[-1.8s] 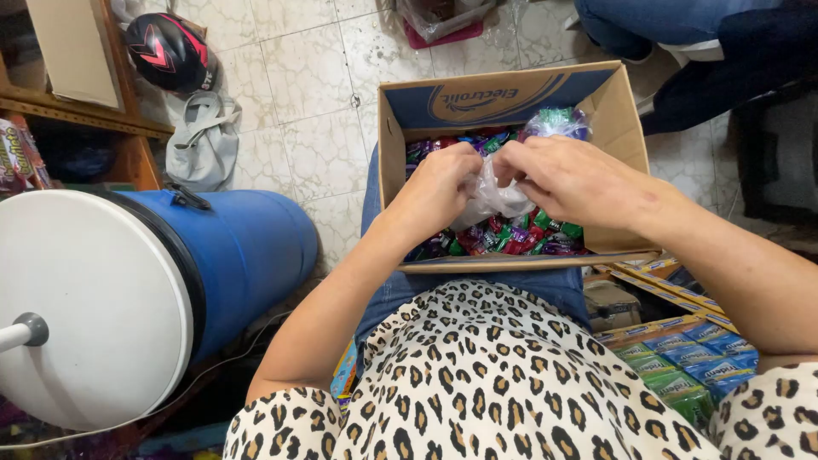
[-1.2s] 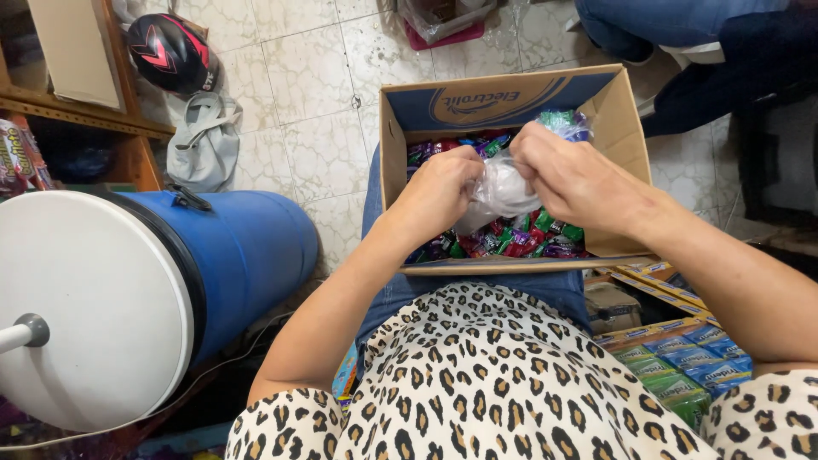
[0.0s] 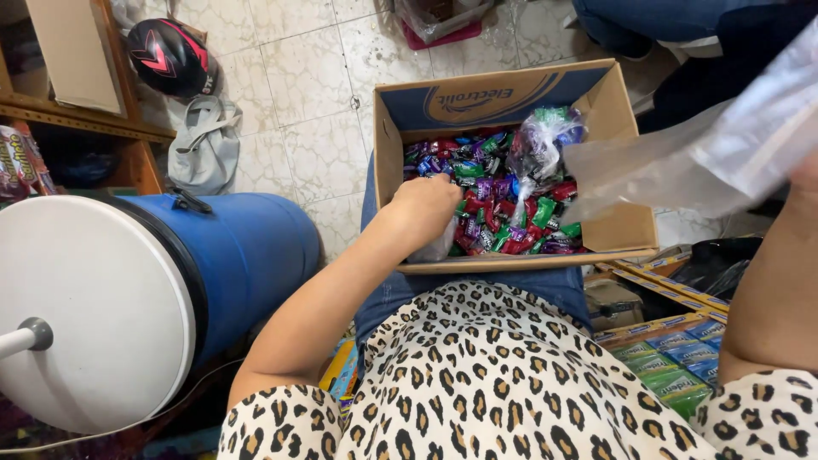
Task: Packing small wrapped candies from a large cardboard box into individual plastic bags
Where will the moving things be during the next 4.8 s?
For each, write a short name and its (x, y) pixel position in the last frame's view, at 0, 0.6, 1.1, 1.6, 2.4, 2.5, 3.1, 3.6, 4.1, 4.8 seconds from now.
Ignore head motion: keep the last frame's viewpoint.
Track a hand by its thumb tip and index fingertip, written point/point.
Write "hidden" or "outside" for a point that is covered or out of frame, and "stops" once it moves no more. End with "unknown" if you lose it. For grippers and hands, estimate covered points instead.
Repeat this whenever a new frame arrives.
bundle of clear plastic bags: (435, 238) (549, 196) stops
clear plastic bag: (703, 153) (604, 151) (539, 135) (598, 96) (526, 102) (493, 94) (471, 109) (464, 91) (462, 108) (518, 114)
purple wrapped candy: hidden hidden hidden hidden hidden hidden hidden (516, 157) (510, 111) hidden
left hand: (436, 210)/(450, 206) (558, 109)/(579, 111) (530, 115)/(511, 76) (489, 84)/(464, 71) (560, 144)/(531, 130) (531, 127)/(505, 135) (451, 122)/(478, 122) (454, 103)/(476, 81) (510, 135)/(518, 65) (490, 120)/(510, 78)
right hand: outside/(813, 40) (654, 61)/(679, 60) (573, 173)/(555, 143) (708, 85)/(709, 64) (532, 158)/(547, 95) (533, 143)/(538, 88) (466, 191)/(458, 168) (511, 178)/(490, 174) (550, 110)/(508, 84) (484, 207)/(474, 205)

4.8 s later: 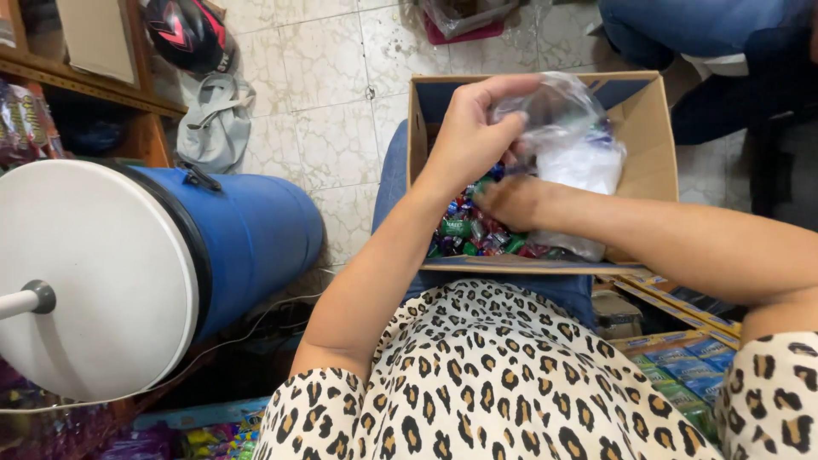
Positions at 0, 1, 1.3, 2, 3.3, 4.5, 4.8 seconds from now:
clear plastic bag: (550, 115) (531, 108) (523, 108) (509, 83) (517, 97) (495, 72) (499, 73)
red wrapped candies: hidden (571, 78) (522, 99) hidden hidden hidden hidden
blue and green wrapped candies: hidden hidden hidden hidden hidden (500, 166) (543, 150)
left hand: (521, 118)/(545, 78) (510, 119)/(540, 66) (505, 116)/(533, 64) (481, 98)/(503, 46) (499, 109)/(519, 48) (470, 90)/(481, 35) (476, 91)/(488, 36)
right hand: (497, 207)/(487, 204) (557, 86)/(548, 73) (554, 107)/(522, 70) (499, 190)/(485, 185) (527, 88)/(525, 64) (509, 177)/(482, 163) (548, 163)/(519, 155)

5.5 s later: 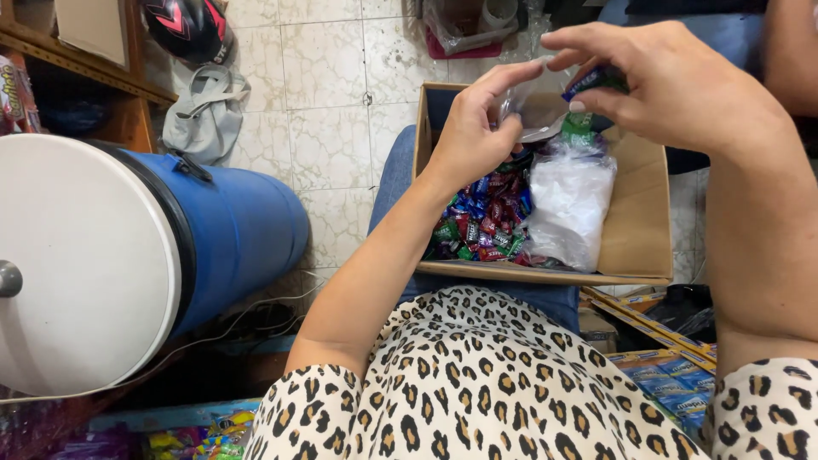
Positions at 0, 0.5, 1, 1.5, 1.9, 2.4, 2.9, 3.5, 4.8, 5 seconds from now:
clear plastic bag: (530, 109) (530, 108) (515, 88) (516, 90) (510, 98) (521, 104) (522, 104) (517, 90) (512, 106) (515, 100)
blue and green wrapped candies: (591, 87) (560, 83) hidden hidden hidden hidden hidden hidden hidden hidden
red and purple wrapped candies: hidden hidden hidden hidden (567, 102) (556, 92) (547, 102) hidden hidden hidden
left hand: (513, 120)/(544, 66) (510, 117)/(535, 65) (501, 115)/(525, 61) (487, 109)/(510, 57) (495, 113)/(520, 63) (501, 118)/(530, 66) (498, 118)/(529, 67) (483, 106)/(506, 54) (493, 115)/(516, 70) (487, 115)/(508, 59)
right hand: (580, 107)/(545, 41) (573, 88)/(528, 54) (516, 169)/(505, 158) (494, 209)/(485, 209) (548, 116)/(536, 111) (553, 98)/(534, 51) (543, 96)/(534, 44) (482, 231)/(470, 186) (522, 134)/(522, 101) (483, 210)/(475, 210)

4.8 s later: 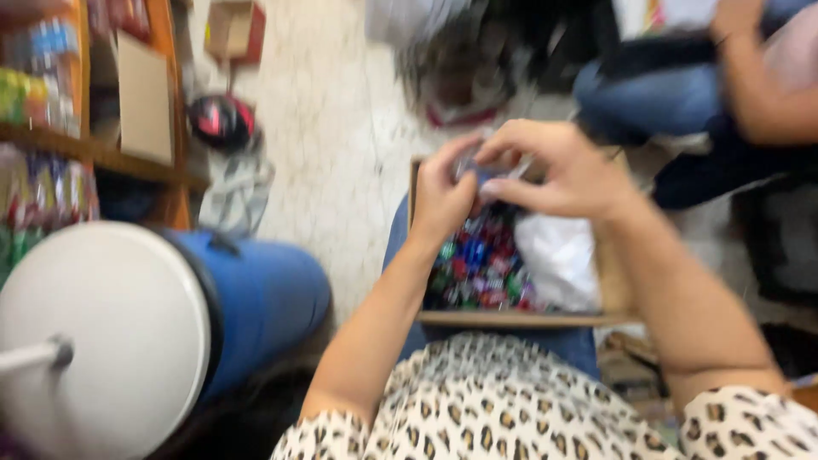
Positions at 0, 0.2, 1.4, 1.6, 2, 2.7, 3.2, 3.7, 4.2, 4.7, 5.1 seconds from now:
clear plastic bag: (483, 166) (485, 161) (482, 162) (486, 166) (495, 177) (495, 184) (487, 160) (472, 175) (493, 179) (454, 147) (439, 136)
red and purple wrapped candies: hidden hidden (523, 170) (502, 166) (514, 150) (497, 185) hidden hidden hidden hidden hidden
left hand: (469, 175)/(482, 137) (462, 176)/(474, 129) (465, 173)/(477, 132) (474, 177)/(487, 132) (484, 181)/(501, 139) (483, 184)/(499, 142) (465, 175)/(475, 131) (462, 177)/(475, 132) (473, 173)/(481, 146) (465, 158)/(499, 130) (467, 165)/(478, 177)
right hand: (485, 191)/(481, 164) (476, 259)/(470, 260) (509, 169)/(500, 167) (502, 165)/(489, 161) (494, 170)/(495, 117) (503, 176)/(501, 155) (484, 243)/(474, 240) (480, 195)/(468, 163) (496, 182)/(502, 157) (467, 226)/(487, 235) (585, 125)/(551, 157)

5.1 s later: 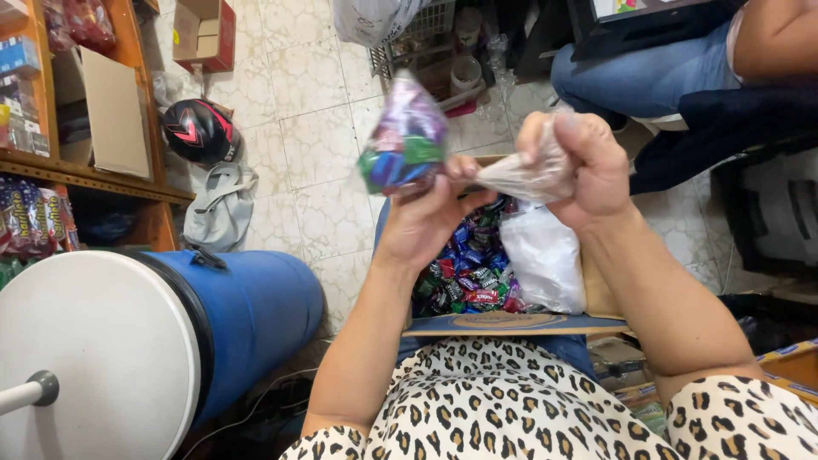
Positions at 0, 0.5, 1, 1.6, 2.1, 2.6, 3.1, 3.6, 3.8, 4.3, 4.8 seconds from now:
bundle of clear plastic bags: (543, 258) (543, 258) (543, 258) (543, 258) (543, 258) (543, 258) (546, 246) (443, 282) (486, 261) (486, 225) (484, 228)
clear plastic bag: (409, 143) (411, 136) (485, 200) (476, 185) (480, 186) (509, 188) (627, 124) (542, 191) (551, 277) (534, 268) (534, 268)
left hand: (440, 170)/(453, 181) (452, 173)/(446, 170) (460, 175)/(479, 161) (459, 180)/(457, 174) (465, 169)/(477, 166) (504, 177)/(507, 173) (529, 257)/(591, 241) (490, 299)/(488, 284) (486, 252)/(474, 253) (466, 225)/(475, 217) (461, 225)/(471, 219)
right hand: (553, 122)/(522, 156) (482, 192)/(482, 186) (478, 167)/(475, 161) (470, 184)/(471, 157) (477, 171)/(471, 163) (509, 156)/(503, 126) (636, 128)/(658, 92) (561, 203)/(557, 197) (557, 269)/(553, 263) (509, 205)/(510, 195) (496, 217)/(494, 209)

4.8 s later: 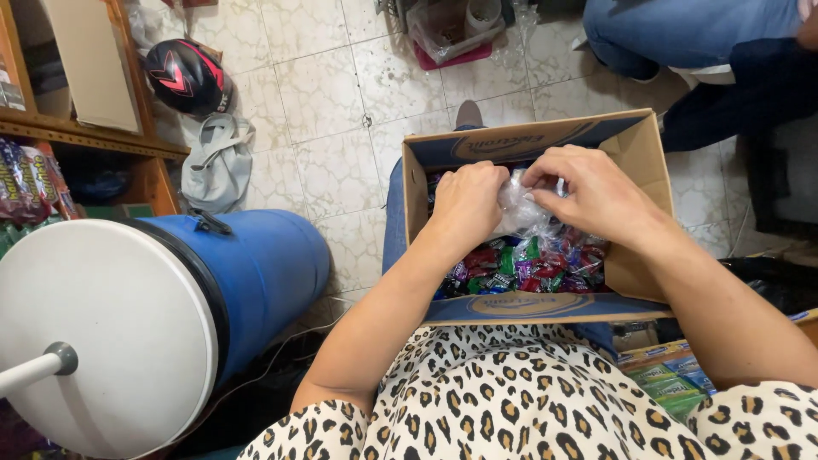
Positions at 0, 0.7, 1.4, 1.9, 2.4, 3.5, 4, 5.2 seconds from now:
bundle of clear plastic bags: (518, 208) (507, 197) (467, 226) (473, 206) (496, 236) (496, 236) (496, 236) (481, 349)
clear plastic bag: hidden hidden hidden (501, 174) (520, 153) (564, 143) (530, 138) (512, 144)
left hand: (488, 201)/(499, 194) (483, 194)/(492, 155) (491, 205)/(491, 158) (462, 173)/(464, 172) (442, 136)/(458, 120) (521, 171)/(489, 134) (474, 159)/(492, 176) (462, 126)/(469, 110)
right hand: (531, 196)/(531, 188) (509, 189)/(497, 185) (473, 187)/(465, 186) (526, 162)/(533, 159) (561, 129)/(597, 111) (499, 202)/(517, 159) (555, 171)/(563, 155) (547, 358)/(510, 363)

